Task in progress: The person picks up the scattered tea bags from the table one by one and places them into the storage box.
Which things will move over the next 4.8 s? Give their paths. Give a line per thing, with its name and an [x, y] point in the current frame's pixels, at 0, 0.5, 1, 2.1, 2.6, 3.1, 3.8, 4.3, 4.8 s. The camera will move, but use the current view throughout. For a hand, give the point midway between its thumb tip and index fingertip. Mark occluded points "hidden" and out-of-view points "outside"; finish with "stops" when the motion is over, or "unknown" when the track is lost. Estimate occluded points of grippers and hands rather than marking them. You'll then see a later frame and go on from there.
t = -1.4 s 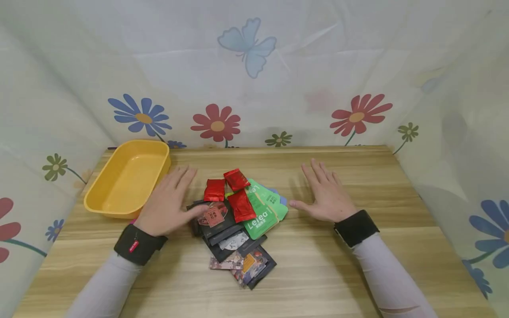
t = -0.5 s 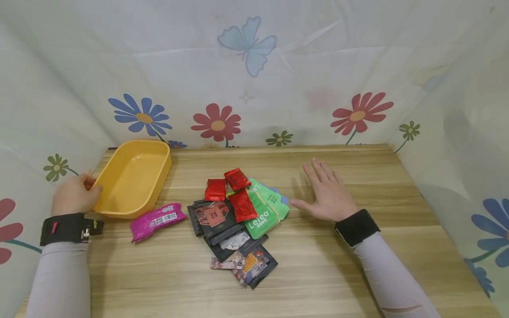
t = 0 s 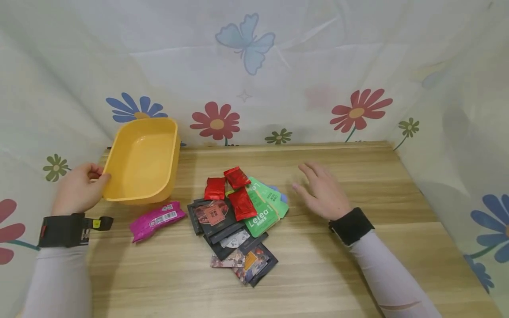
yellow plastic storage box: [142, 161] [227, 171] [273, 180] [312, 200] [297, 200] [297, 200] [298, 200] [293, 197] [293, 197]
magenta tea packet: [157, 222] [157, 222] [157, 222] [165, 214] [170, 190] [260, 175] [299, 176] [290, 177] [290, 177]
red foil tea packet: [236, 178] [236, 178] [236, 178] [236, 178] [236, 178] [236, 178] [236, 178] [236, 178] [231, 161]
left hand: [117, 174] [198, 178] [246, 190] [174, 212] [178, 192] [260, 177] [301, 166] [250, 164] [227, 167]
right hand: [299, 174] [275, 170] [301, 174] [339, 193] [323, 193] [317, 183] [318, 188] [317, 197] [318, 201]

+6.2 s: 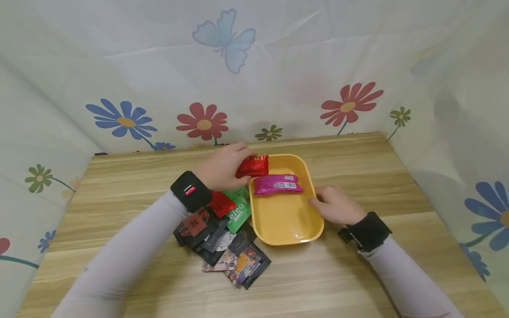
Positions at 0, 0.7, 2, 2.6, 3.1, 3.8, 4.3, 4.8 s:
red foil tea packet: [253, 166] [288, 197] [280, 208] stops
red foil tea packet: [195, 193] [195, 193] [198, 181] [196, 177] [198, 169] [248, 185] [282, 221] [281, 229]
black sachet with orange-red picture: [195, 223] [195, 223] [195, 223] [182, 205] [176, 201] [162, 191] stops
left hand: [258, 167] [297, 190] [205, 177] [202, 175] [202, 169] [253, 183] [290, 210] [255, 188]

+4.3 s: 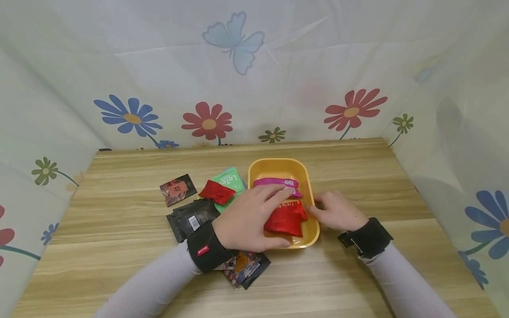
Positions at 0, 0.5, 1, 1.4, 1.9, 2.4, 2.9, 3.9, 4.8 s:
red foil tea packet: [217, 193] [219, 192] [220, 192] [218, 192] [219, 192] [223, 184] [249, 185] [274, 208] [271, 211]
left hand: [293, 212] [259, 188] [233, 186] [225, 190] [225, 192] [229, 184] [256, 185] [287, 195] [232, 206]

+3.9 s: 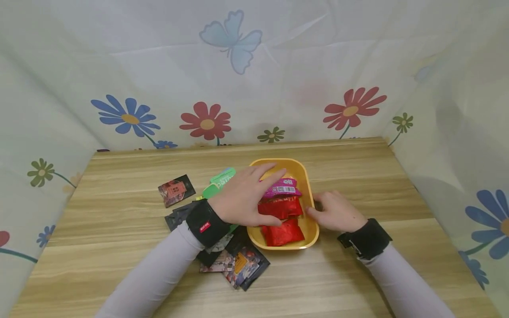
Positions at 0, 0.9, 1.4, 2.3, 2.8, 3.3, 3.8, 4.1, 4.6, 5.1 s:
black tea sachet with barcode: [199, 224] [199, 224] [209, 223] [213, 213] [244, 198] [279, 209] [282, 234] stops
black tea sachet with barcode: hidden hidden hidden hidden hidden [187, 215] [187, 215] [187, 215] [187, 215] [204, 219]
left hand: [287, 195] [231, 207] [221, 216] [224, 208] [253, 195] [287, 206] [288, 211] [264, 207] [234, 209] [216, 212]

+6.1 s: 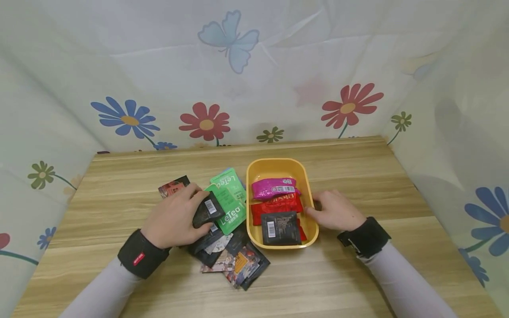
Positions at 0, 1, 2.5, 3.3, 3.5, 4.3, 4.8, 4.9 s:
black tea sachet with barcode: [208, 209] [283, 210] [281, 217] stops
green LeTea pouch: [229, 211] [229, 211] [229, 211] [229, 212] [229, 213] [226, 207] [240, 195] [247, 193]
left hand: [216, 208] [289, 207] [229, 207] [236, 212] [238, 213] [232, 207] [246, 194] [254, 193]

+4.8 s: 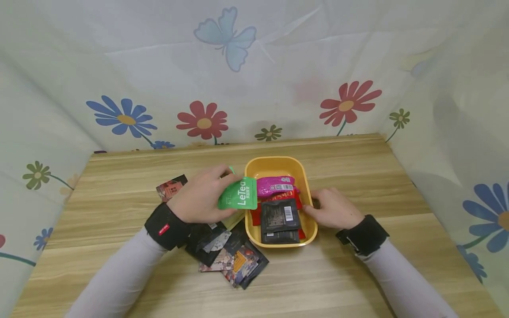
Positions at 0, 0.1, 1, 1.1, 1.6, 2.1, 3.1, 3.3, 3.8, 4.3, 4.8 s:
green LeTea pouch: [238, 194] [245, 192] [281, 183] stops
pale yellow tea pouch: [234, 218] [234, 218] [234, 218] [234, 218] [234, 218] [231, 208] [232, 204] [232, 198] [228, 184] [258, 195] [277, 216]
left hand: [244, 193] [252, 192] [288, 170] [281, 169] [245, 179] [241, 201] [243, 197] [241, 191] [236, 178] [268, 189] [291, 206]

